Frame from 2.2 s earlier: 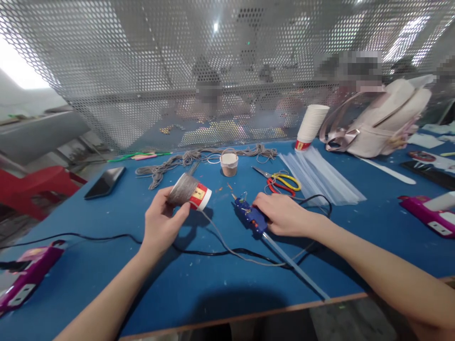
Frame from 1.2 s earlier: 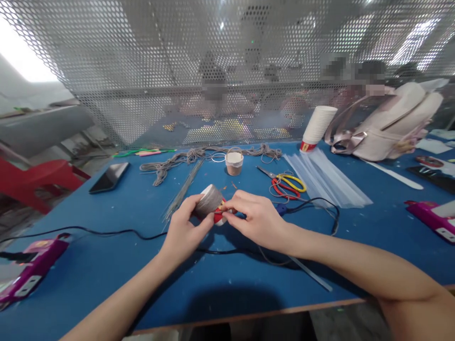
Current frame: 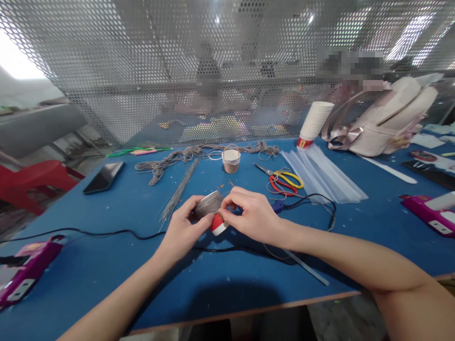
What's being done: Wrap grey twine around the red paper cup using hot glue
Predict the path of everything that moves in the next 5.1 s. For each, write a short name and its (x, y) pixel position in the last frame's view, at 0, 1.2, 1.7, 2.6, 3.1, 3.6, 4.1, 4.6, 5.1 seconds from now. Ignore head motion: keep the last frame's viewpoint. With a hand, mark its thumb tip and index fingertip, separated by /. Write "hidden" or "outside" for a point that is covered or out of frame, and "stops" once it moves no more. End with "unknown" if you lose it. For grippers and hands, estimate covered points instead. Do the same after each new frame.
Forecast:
red paper cup wrapped in grey twine: (213, 210) (212, 212) (212, 213) (211, 213) (208, 213) (208, 212) (214, 210) (200, 210) (179, 205)
strand of grey twine: (267, 250) (266, 249) (267, 249) (266, 248) (262, 242) (226, 235) (229, 218) (259, 247) (216, 206)
left hand: (214, 213)/(214, 206) (215, 214)/(212, 210) (212, 213)/(209, 210) (199, 214)/(202, 209) (187, 213)/(195, 215) (193, 219)/(200, 203) (208, 220)/(207, 206) (196, 220)/(203, 197) (176, 210)/(180, 192)
right hand: (223, 210)/(225, 215) (222, 210)/(227, 213) (222, 209)/(227, 213) (221, 208)/(227, 212) (217, 206)/(215, 199) (214, 233)/(215, 203) (216, 228)/(218, 203) (209, 212)/(213, 200) (204, 219)/(209, 217)

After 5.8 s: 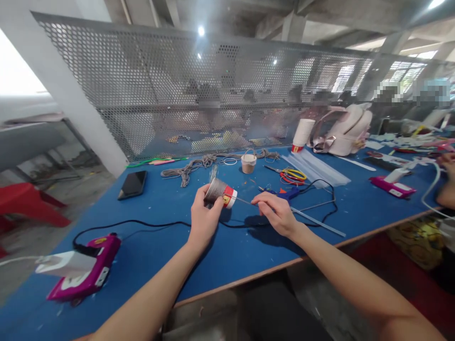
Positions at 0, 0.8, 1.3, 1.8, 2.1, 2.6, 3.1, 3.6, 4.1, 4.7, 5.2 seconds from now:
red paper cup wrapped in grey twine: (221, 193) (238, 195) (251, 185) (242, 189) (242, 191) stops
blue hot glue gun: (283, 194) (283, 194) (302, 155) (277, 206) (273, 203) (271, 205) (269, 209) (268, 212) stops
strand of grey twine: (245, 201) (262, 225) stops
left hand: (220, 198)/(216, 187) (238, 202)/(230, 197) (252, 191)/(244, 191) (248, 195)/(238, 195) (250, 197)/(240, 195) (250, 198)/(244, 195) (250, 199)/(243, 194) stops
right hand: (259, 203)/(252, 207) (294, 195)/(277, 188) (298, 169)/(294, 162) (276, 207)/(282, 209) (273, 206)/(279, 211) (271, 207)/(278, 213) (270, 211)/(277, 215) (271, 215)/(278, 217) (272, 216)/(276, 216) (273, 219)/(278, 219) (275, 216)/(281, 218)

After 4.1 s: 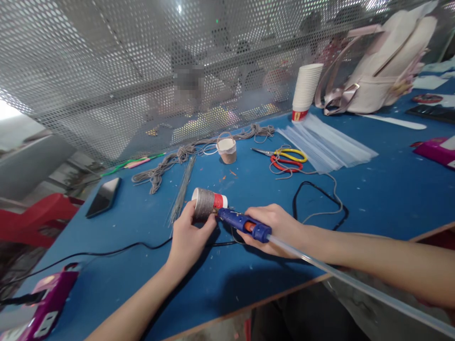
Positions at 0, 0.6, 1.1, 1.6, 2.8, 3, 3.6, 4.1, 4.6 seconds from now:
blue hot glue gun: (244, 224) (244, 229) (245, 227) (247, 224) (254, 210) (254, 216) (259, 208) (259, 210) (262, 199)
left hand: (215, 213)/(211, 205) (213, 214)/(210, 207) (213, 215)/(211, 207) (213, 216)/(211, 209) (212, 218)/(211, 208) (211, 220)/(211, 209) (210, 224)/(210, 210) stops
right hand: (243, 236)/(250, 233) (245, 238)/(254, 236) (246, 236)/(256, 236) (246, 234)/(252, 233) (248, 224)/(262, 228) (248, 226)/(263, 229) (252, 221)/(271, 225) (254, 223)/(272, 225) (256, 211)/(270, 214)

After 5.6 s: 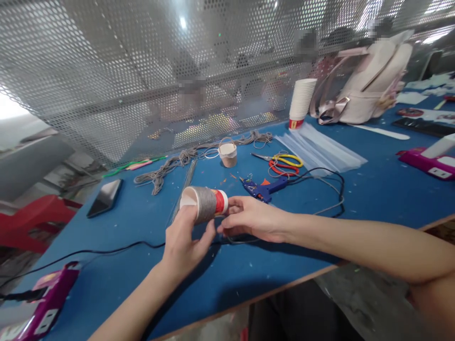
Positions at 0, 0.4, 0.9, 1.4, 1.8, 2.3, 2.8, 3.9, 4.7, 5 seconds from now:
red paper cup wrapped in grey twine: (204, 204) (213, 211) (220, 220) (219, 221) (219, 222) (220, 223) (219, 223) (220, 223) (221, 210) (221, 210)
strand of grey twine: (232, 240) (225, 219) (227, 220) (227, 221) (226, 222) (227, 221) (227, 220) (227, 216) stops
left hand: (208, 219)/(206, 211) (215, 222)/(213, 208) (225, 228)/(224, 214) (223, 227)/(222, 217) (222, 227)/(222, 218) (222, 226)/(220, 219) (222, 227)/(220, 220) (218, 227)/(214, 219) (215, 220)/(212, 203) (218, 223)/(213, 201)
right hand: (222, 227)/(217, 213) (228, 219)/(226, 221) (230, 217)/(231, 223) (230, 218)/(232, 223) (230, 220)/(232, 224) (231, 218)/(233, 223) (231, 217)/(233, 221) (228, 214)/(234, 218) (228, 226)/(225, 199) (228, 226)/(226, 200)

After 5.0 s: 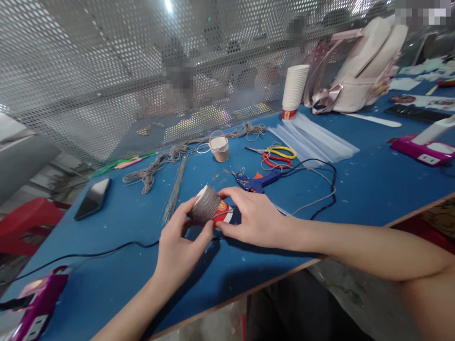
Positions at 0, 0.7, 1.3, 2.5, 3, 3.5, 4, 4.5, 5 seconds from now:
red paper cup wrapped in grey twine: (211, 207) (213, 212) (213, 201) (215, 184) (213, 184) (205, 182) (194, 175) (203, 185) (209, 193)
strand of grey twine: (221, 215) (219, 213) (219, 200) (223, 180) (221, 182) (223, 177) (225, 208) (235, 213) (236, 220)
left hand: (209, 220)/(203, 199) (214, 221)/(212, 201) (214, 208)/(213, 190) (215, 189)/(214, 174) (214, 189)/(211, 177) (207, 189)/(202, 176) (197, 187)/(189, 170) (209, 193)/(203, 175) (215, 201)/(214, 181)
right hand: (219, 223)/(217, 197) (221, 212)/(223, 216) (220, 199)/(222, 201) (221, 180)/(223, 184) (220, 183)/(224, 186) (224, 178)/(224, 181) (244, 243)/(235, 235) (217, 185)/(213, 186) (218, 194)/(224, 198)

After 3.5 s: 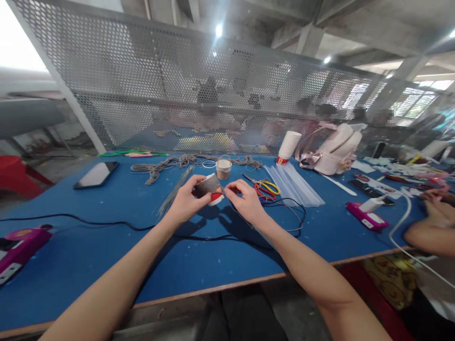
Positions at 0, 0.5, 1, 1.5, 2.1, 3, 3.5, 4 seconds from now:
red paper cup wrapped in grey twine: (210, 189) (204, 181) (210, 189) (213, 196) (215, 195) (213, 193) (211, 187) (200, 190)
blue hot glue gun: (263, 200) (263, 200) hidden hidden hidden (257, 183) (256, 196) (251, 200)
strand of grey twine: (223, 190) (218, 214) (226, 218) (225, 224) (227, 223) (222, 220) stops
left hand: (211, 194)/(209, 183) (204, 190)/(202, 176) (212, 197)/(211, 183) (215, 203)/(218, 190) (214, 201)/(216, 189) (212, 199)/(211, 188) (207, 200)/(213, 186) (209, 194)/(209, 186)
right hand: (225, 190)/(224, 193) (227, 241)/(221, 235) (222, 191)/(218, 192) (221, 198)/(222, 203) (227, 194)/(228, 196) (258, 199)/(256, 187) (251, 212)/(245, 205) (248, 215)/(242, 209)

